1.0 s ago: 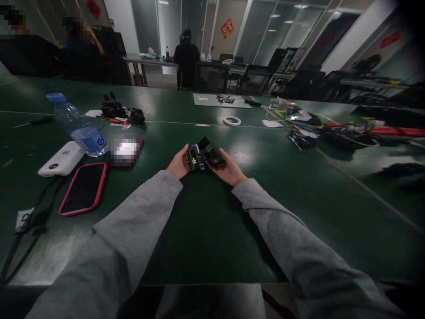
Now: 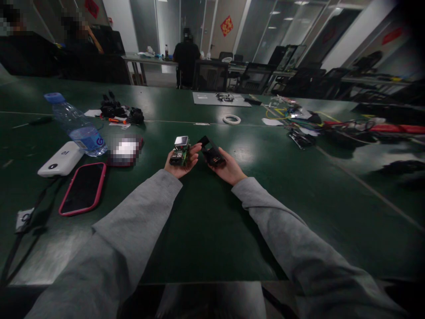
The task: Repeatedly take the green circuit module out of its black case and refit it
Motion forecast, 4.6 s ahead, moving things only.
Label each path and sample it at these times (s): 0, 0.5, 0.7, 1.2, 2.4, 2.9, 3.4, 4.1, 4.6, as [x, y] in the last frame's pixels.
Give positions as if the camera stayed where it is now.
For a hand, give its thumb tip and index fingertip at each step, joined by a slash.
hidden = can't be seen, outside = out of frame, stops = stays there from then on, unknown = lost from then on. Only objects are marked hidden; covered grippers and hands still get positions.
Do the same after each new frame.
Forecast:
green circuit module with small screen: [180, 152] [182, 152] [185, 153] [186, 155] [187, 154] [184, 154] [186, 154] [189, 152] [195, 154]
black case: [212, 152] [210, 153] [209, 153] [203, 156] [202, 158] [251, 161] [314, 165] stops
right hand: [218, 148]/[213, 149] [216, 150]/[212, 149] [216, 151]/[211, 150] [208, 160]/[204, 153] [198, 167]/[206, 148] unknown

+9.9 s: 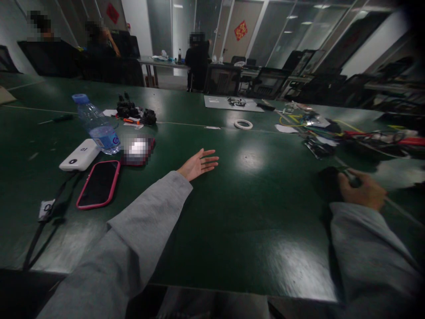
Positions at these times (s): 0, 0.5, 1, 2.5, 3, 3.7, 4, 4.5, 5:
green circuit module with small screen: [352, 178] [263, 162] [213, 170] [218, 163] [219, 161] [214, 157] stops
black case: [337, 180] [258, 167] [211, 176] [220, 162] [219, 163] [214, 159] stops
left hand: [203, 149]/[214, 152] [200, 146]/[208, 148] [194, 144]/[204, 147] [217, 167]/[217, 156] [214, 160]/[212, 152] [215, 162]/[209, 147] stops
right hand: [340, 177]/[352, 171] [261, 171]/[266, 158] [213, 184]/[215, 163] [234, 165]/[225, 166] [225, 169]/[223, 165] [222, 162]/[218, 156] stops

